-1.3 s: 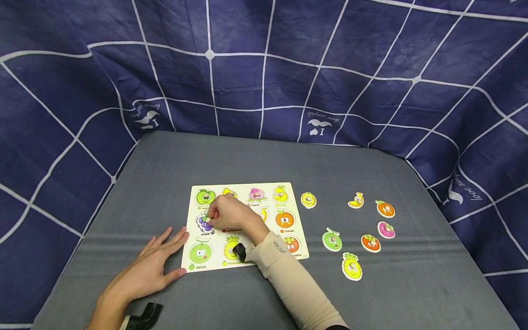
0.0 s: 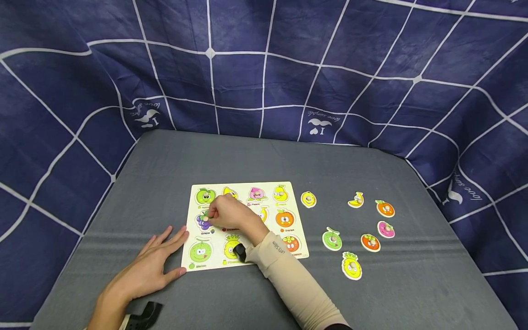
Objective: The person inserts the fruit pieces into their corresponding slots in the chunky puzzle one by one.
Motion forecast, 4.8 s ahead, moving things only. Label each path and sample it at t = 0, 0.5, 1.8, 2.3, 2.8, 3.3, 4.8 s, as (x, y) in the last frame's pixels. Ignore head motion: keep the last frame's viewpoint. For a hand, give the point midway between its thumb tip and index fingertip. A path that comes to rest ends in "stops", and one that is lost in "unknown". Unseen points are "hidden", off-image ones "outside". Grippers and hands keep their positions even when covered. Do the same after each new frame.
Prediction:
right hand: (206, 223) (217, 222) (245, 216) (264, 212) (292, 209) (310, 209) (362, 211)

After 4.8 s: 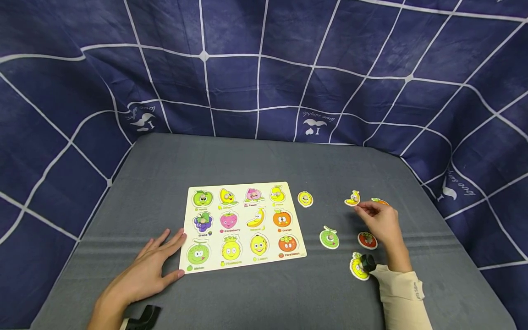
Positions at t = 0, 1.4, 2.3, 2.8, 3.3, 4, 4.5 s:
pink strawberry puzzle piece: (382, 227) (382, 227) (382, 227) (382, 226) (379, 224) (372, 222) (362, 221)
right hand: (357, 209) (387, 225) (387, 230) (387, 230) (385, 228) (377, 225) (366, 224)

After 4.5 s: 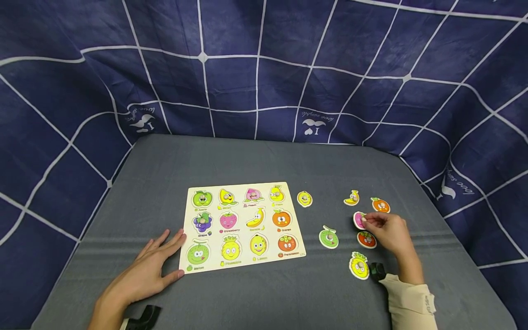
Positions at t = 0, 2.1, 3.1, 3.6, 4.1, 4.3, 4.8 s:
pink strawberry puzzle piece: (361, 220) (315, 217) (300, 216) (294, 216) (290, 214) (288, 213) (281, 212)
right hand: (365, 223) (315, 220) (300, 219) (293, 218) (289, 217) (287, 216) (281, 215)

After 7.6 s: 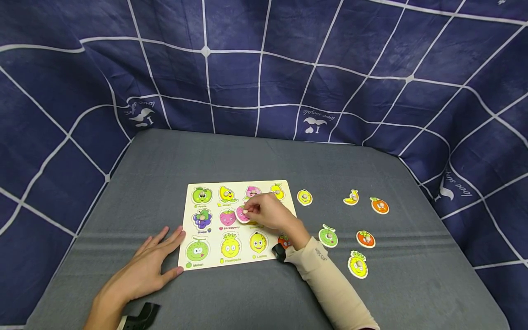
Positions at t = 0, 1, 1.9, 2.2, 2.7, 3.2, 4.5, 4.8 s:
pink strawberry puzzle piece: (243, 214) (232, 216) (227, 217) stops
right hand: (241, 216) (230, 217) (224, 219) stops

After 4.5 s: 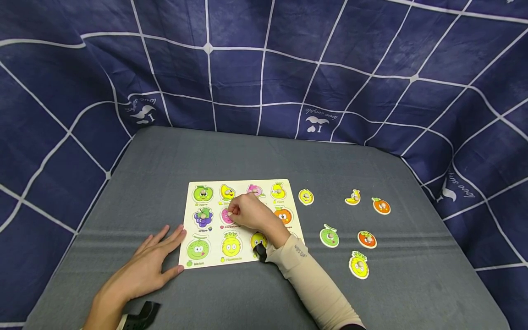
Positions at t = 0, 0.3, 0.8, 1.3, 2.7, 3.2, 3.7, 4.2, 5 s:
right hand: (225, 218) (225, 217) (225, 218) (226, 217) (243, 208) (264, 200) (282, 196) (297, 190) (321, 186)

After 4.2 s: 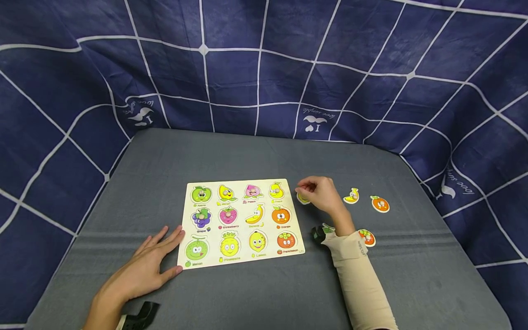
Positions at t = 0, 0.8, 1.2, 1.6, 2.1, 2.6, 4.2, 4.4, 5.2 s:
yellow banana puzzle piece: (352, 197) (352, 197) (352, 197) (352, 197) (352, 197) (352, 197) (351, 196) (351, 195) (339, 192)
right hand: (295, 190) (319, 185) (331, 185) (339, 185) (350, 189) (356, 195) (356, 199) (355, 198) (343, 195)

